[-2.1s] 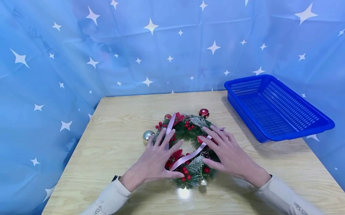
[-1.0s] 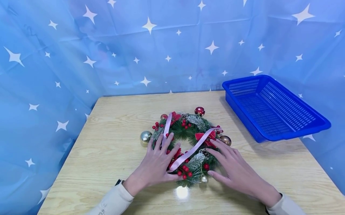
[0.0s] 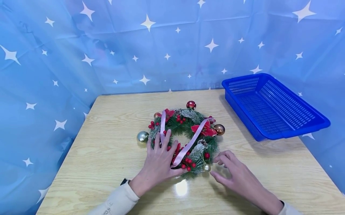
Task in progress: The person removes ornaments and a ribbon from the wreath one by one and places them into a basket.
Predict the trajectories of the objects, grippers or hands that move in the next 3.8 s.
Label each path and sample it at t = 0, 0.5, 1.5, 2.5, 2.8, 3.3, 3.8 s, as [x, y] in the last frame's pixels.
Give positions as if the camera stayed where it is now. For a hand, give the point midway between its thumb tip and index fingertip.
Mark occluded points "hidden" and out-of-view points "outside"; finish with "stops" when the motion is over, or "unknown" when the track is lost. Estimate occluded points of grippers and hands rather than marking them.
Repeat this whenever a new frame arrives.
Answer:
green Christmas wreath: [182, 142] [182, 142] [182, 143] [183, 146] [183, 147] stops
small champagne ball ornament: [207, 168] [208, 167] [212, 161] [221, 150] [231, 139] [247, 126] [261, 118]
left hand: [186, 156] [188, 157] [184, 162] [177, 166] [176, 166] stops
right hand: [216, 169] [212, 170] [216, 165] [224, 152] [234, 141] [251, 128] [264, 120]

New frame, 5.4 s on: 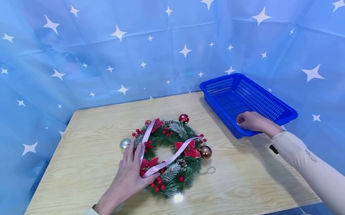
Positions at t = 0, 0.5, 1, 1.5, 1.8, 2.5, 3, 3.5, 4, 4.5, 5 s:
large shiny bronze ball ornament: [205, 152] [205, 152] [205, 152] [205, 152] [205, 152] [205, 152] [203, 154] [202, 154] [205, 150] [209, 144] [217, 133]
right hand: [244, 125] [246, 128] [242, 120] [238, 118] [234, 125] [218, 145] [209, 155] [206, 157] [209, 152] [213, 145] [222, 135]

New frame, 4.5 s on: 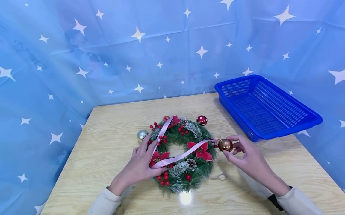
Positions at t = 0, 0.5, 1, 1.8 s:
large shiny bronze ball ornament: [225, 145] [235, 134] [244, 126] [262, 116]
right hand: [229, 147] [239, 137] [248, 129] [267, 117]

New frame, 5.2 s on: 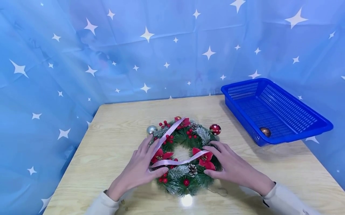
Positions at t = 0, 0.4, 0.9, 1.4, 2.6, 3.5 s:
red dotted ball ornament: [215, 130] [215, 130] [215, 130] [215, 130] [215, 130] [225, 149]
left hand: [168, 152] [169, 155] [171, 160] [170, 159] [170, 154] [170, 152]
right hand: [208, 158] [206, 160] [205, 164] [211, 159] [202, 163] [226, 147]

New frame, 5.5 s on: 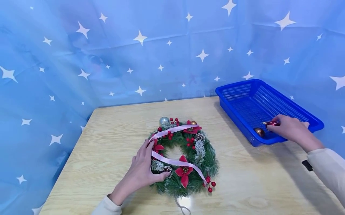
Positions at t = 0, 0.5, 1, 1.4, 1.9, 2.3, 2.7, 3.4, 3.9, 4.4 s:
green Christmas wreath: [180, 157] [180, 159] [182, 158] [183, 159] [183, 160] [184, 160] [183, 160] [183, 163] stops

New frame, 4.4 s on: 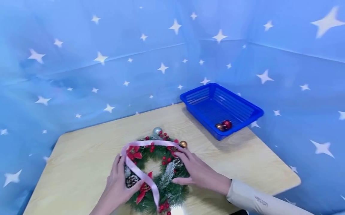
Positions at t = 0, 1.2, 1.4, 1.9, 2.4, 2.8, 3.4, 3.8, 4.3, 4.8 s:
small matte gold ball ornament: [183, 145] [188, 148] [190, 142] [210, 117] [224, 120] [224, 125] [223, 128] [219, 129] [213, 129] [213, 129]
left hand: [138, 165] [137, 161] [137, 160] [136, 160] [136, 160] [136, 160] [135, 159] [136, 159] [135, 158] [131, 158]
right hand: [177, 164] [191, 148] [192, 142] [213, 118] [226, 119] [229, 125] [228, 124] [208, 129] [192, 146] [178, 161]

